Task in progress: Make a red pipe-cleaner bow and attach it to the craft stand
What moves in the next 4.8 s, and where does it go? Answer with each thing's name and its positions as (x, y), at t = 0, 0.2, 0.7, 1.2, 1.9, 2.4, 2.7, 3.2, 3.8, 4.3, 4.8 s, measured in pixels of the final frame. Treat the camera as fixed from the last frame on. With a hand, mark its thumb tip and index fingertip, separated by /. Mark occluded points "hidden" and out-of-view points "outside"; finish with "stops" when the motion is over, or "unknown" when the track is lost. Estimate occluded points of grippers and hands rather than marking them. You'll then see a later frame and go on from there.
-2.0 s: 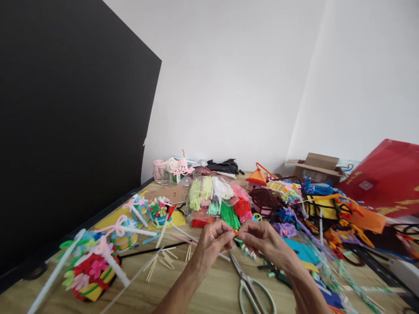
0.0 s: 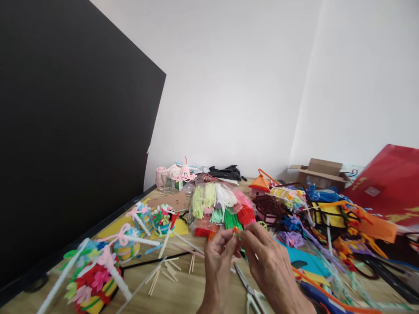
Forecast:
orange pipe cleaner: (236, 230) (234, 231) (234, 230) (234, 232) (236, 231) (237, 233) (242, 243) (247, 260) (233, 240) (319, 301) (235, 234)
right hand: (242, 240)/(239, 248) (242, 240)/(238, 246) (242, 238)/(240, 248) (241, 239)/(236, 244) (244, 240)/(238, 244) (243, 240)/(241, 251) (246, 247)/(245, 256) (249, 251)/(251, 265) (243, 252)/(237, 258) (239, 243)/(238, 253) (243, 240)/(243, 252)

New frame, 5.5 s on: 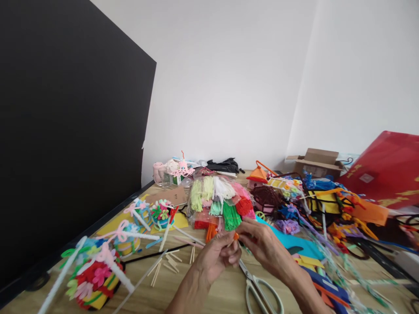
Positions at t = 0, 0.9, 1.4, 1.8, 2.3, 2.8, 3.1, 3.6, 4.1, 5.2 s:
orange pipe cleaner: (236, 235) (240, 236) (239, 237) (238, 237) (233, 221) (288, 247) (296, 269) outside (270, 261) (235, 250)
short wooden stick: hidden hidden hidden (248, 243) (238, 214) (234, 220) (241, 231) (268, 250) (265, 255) (244, 256)
left hand: (233, 230)/(233, 250) (242, 234)/(237, 236) (239, 235)/(235, 239) (236, 238)/(232, 238) (233, 221)/(232, 217) (232, 228)/(230, 225) (241, 241)/(238, 238) (269, 249)/(267, 244) (264, 256)/(264, 256) (233, 237)/(229, 260)
right hand: (238, 234)/(236, 243) (240, 236)/(244, 245) (242, 235)/(244, 243) (241, 234)/(245, 245) (239, 224)/(233, 223) (236, 227)/(231, 234) (244, 242)/(244, 255) (268, 249)/(270, 264) (273, 269)/(276, 280) (243, 257)/(239, 261)

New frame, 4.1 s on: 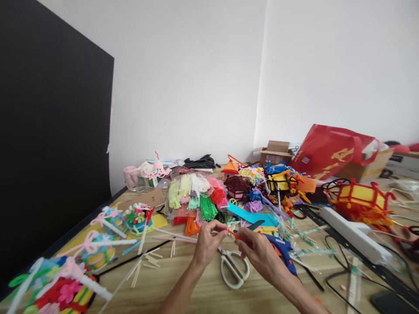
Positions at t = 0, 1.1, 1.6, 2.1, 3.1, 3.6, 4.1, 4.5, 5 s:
orange pipe cleaner: (233, 234) (204, 231) (223, 263) (203, 225) (207, 220) (208, 217) stops
short wooden stick: (230, 230) (211, 234) (211, 222) (210, 222) (214, 216) (215, 217) (217, 216) stops
left hand: (229, 231)/(229, 231) (201, 220)/(200, 240) (201, 227)/(206, 229) (197, 212)/(207, 236) (204, 217)/(206, 229) (208, 212)/(206, 228) (204, 212)/(209, 224) (209, 213)/(207, 228) (208, 218)/(209, 226)
right hand: (235, 239)/(238, 247) (210, 235)/(209, 239) (202, 226)/(209, 237) (207, 225)/(208, 235) (208, 219)/(211, 228) (210, 219)/(210, 229) (211, 217)/(214, 226) (211, 221)/(211, 227) (211, 216)/(214, 225)

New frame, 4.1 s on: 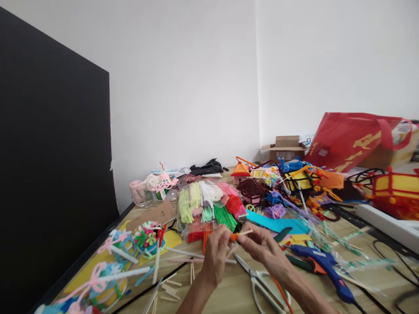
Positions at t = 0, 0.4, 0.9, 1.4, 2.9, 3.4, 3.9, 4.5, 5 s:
left hand: (228, 230)/(235, 244) (235, 231)/(234, 250) (233, 237)/(236, 246) (233, 228)/(238, 248) (236, 233)/(237, 246) (231, 227)/(239, 243) (235, 231)/(239, 249) (234, 235)/(239, 237) (235, 229)/(236, 247)
right hand: (238, 237)/(243, 247) (240, 242)/(241, 249) (238, 235)/(243, 245) (241, 237)/(240, 248) (239, 233)/(243, 242) (242, 228)/(246, 241) (242, 234)/(242, 244) stops

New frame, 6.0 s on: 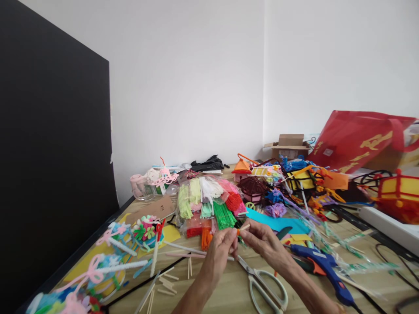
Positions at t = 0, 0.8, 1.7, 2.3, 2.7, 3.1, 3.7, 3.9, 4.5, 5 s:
left hand: (237, 228)/(237, 249) (235, 229)/(235, 249) (234, 228)/(240, 250) (235, 235)/(237, 237) (233, 225)/(240, 248) (239, 231)/(238, 243) (233, 224)/(242, 251) (238, 229)/(239, 251) (231, 226)/(240, 244) (239, 230)/(242, 248)

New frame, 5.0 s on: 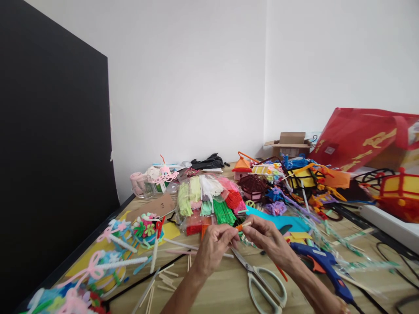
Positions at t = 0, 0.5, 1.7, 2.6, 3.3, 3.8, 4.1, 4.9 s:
left hand: (238, 228)/(241, 246) (234, 234)/(239, 231) (227, 223)/(238, 236) (237, 229)/(241, 237) (237, 226)/(239, 243) (236, 225)/(238, 244) (239, 225)/(240, 242) (229, 219)/(243, 242)

